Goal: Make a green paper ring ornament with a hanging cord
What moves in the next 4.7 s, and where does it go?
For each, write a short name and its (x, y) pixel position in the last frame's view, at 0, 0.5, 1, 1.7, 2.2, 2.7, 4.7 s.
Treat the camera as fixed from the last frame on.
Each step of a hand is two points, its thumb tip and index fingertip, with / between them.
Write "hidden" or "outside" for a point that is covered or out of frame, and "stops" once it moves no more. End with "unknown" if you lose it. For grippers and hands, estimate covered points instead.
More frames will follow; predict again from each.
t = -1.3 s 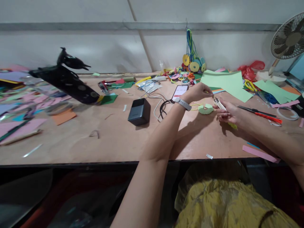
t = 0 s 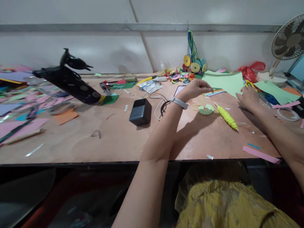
light green paper ring: (206, 110) (206, 110) (206, 110) (206, 110) (206, 110) (206, 110) (211, 101)
spool of neon yellow cord: (228, 118) (242, 104) (259, 99) stops
cut length of yellow cord: (213, 91) (213, 81) (222, 93) (219, 88) (215, 91) (219, 104) (219, 110)
left hand: (214, 91)/(211, 93) (216, 78)/(213, 81) (222, 95)/(220, 98) (200, 88)/(198, 93) (197, 82)/(191, 87) (222, 97)/(213, 99) (220, 108)/(212, 92)
right hand: (237, 93)/(240, 93) (235, 100)/(234, 95) (224, 89)/(223, 98) (238, 83)/(241, 92) (235, 99)/(239, 103) (217, 88)/(215, 100) (215, 99)/(213, 102)

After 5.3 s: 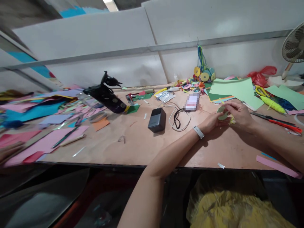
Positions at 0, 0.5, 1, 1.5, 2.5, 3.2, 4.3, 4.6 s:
light green paper ring: (222, 113) (221, 109) (220, 108) (224, 111) (230, 111) (229, 110) (227, 109) (223, 106)
cut length of yellow cord: (232, 120) (234, 114) (221, 128) (223, 125) stops
left hand: (227, 113)/(229, 111) (224, 110)/(224, 107) (229, 112)/(227, 110) (225, 109)/(223, 106) (231, 112)/(228, 115) (230, 111)/(226, 115) (229, 110)/(224, 115) (226, 106)/(222, 112)
right hand: (224, 104)/(222, 107) (229, 95)/(232, 99) (218, 115)/(217, 117) (224, 103)/(224, 104) (227, 100)/(227, 102) (228, 100)/(233, 101) (230, 101)/(233, 102) (232, 100)/(235, 102)

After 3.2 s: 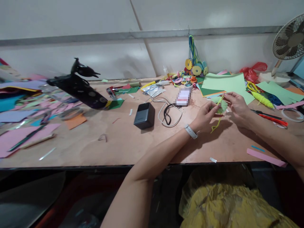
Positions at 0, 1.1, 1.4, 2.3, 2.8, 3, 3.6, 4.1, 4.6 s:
light green paper ring: (221, 105) (219, 104) (215, 101) (213, 99) (216, 101) (216, 102) (219, 99) (215, 106) (213, 104)
cut length of yellow cord: (218, 120) (218, 121) (217, 120) (214, 119) (215, 117) (216, 117) (216, 112) (220, 118) (220, 115)
left hand: (222, 106)/(218, 111) (221, 104)/(216, 110) (218, 101)/(214, 108) (217, 101)/(213, 106) (219, 103)/(215, 108) (219, 104)/(216, 109) (214, 100)/(210, 101) (211, 97)/(220, 104) (208, 96)/(216, 98)
right hand: (221, 95)/(226, 96) (222, 96)/(225, 97) (224, 95)/(227, 97) (220, 96)/(219, 99) unknown

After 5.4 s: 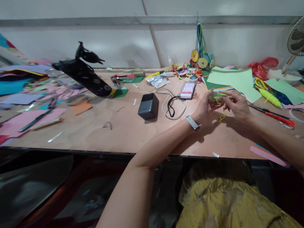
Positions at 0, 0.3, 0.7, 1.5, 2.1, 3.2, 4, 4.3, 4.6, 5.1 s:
left hand: (214, 88)/(218, 91) (215, 88)/(219, 93) (228, 102)/(225, 104) (230, 114)/(229, 111) (214, 88)/(227, 100) (220, 95)/(224, 100) (223, 97)/(227, 101) stops
right hand: (220, 98)/(217, 94) (223, 95)/(220, 96) (228, 90)/(225, 91) (228, 91)/(226, 97) (227, 98)/(222, 99) (223, 103)/(218, 102) (223, 105)/(219, 105) stops

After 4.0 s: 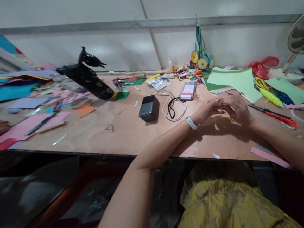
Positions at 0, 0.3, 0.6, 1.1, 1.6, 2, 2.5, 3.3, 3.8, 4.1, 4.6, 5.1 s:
left hand: (223, 98)/(227, 102) (223, 98)/(226, 101) (223, 98)/(225, 102) (223, 98)/(226, 101) (223, 98)/(227, 100) (223, 99)/(224, 99) (224, 100)/(224, 100) (224, 98)/(225, 98) (224, 98)/(225, 98) (223, 97)/(224, 98) (222, 97)/(221, 99) (222, 99)/(221, 98)

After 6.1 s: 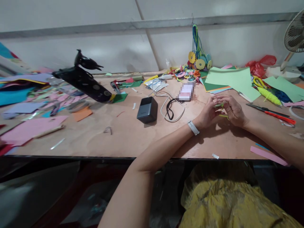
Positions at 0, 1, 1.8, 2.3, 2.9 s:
light green paper ring: (219, 105) (214, 102) (216, 104) stops
cut length of yellow cord: (223, 115) (220, 116) (216, 113) stops
right hand: (223, 105)/(216, 103) (221, 102)/(219, 99) (211, 108)/(216, 111) stops

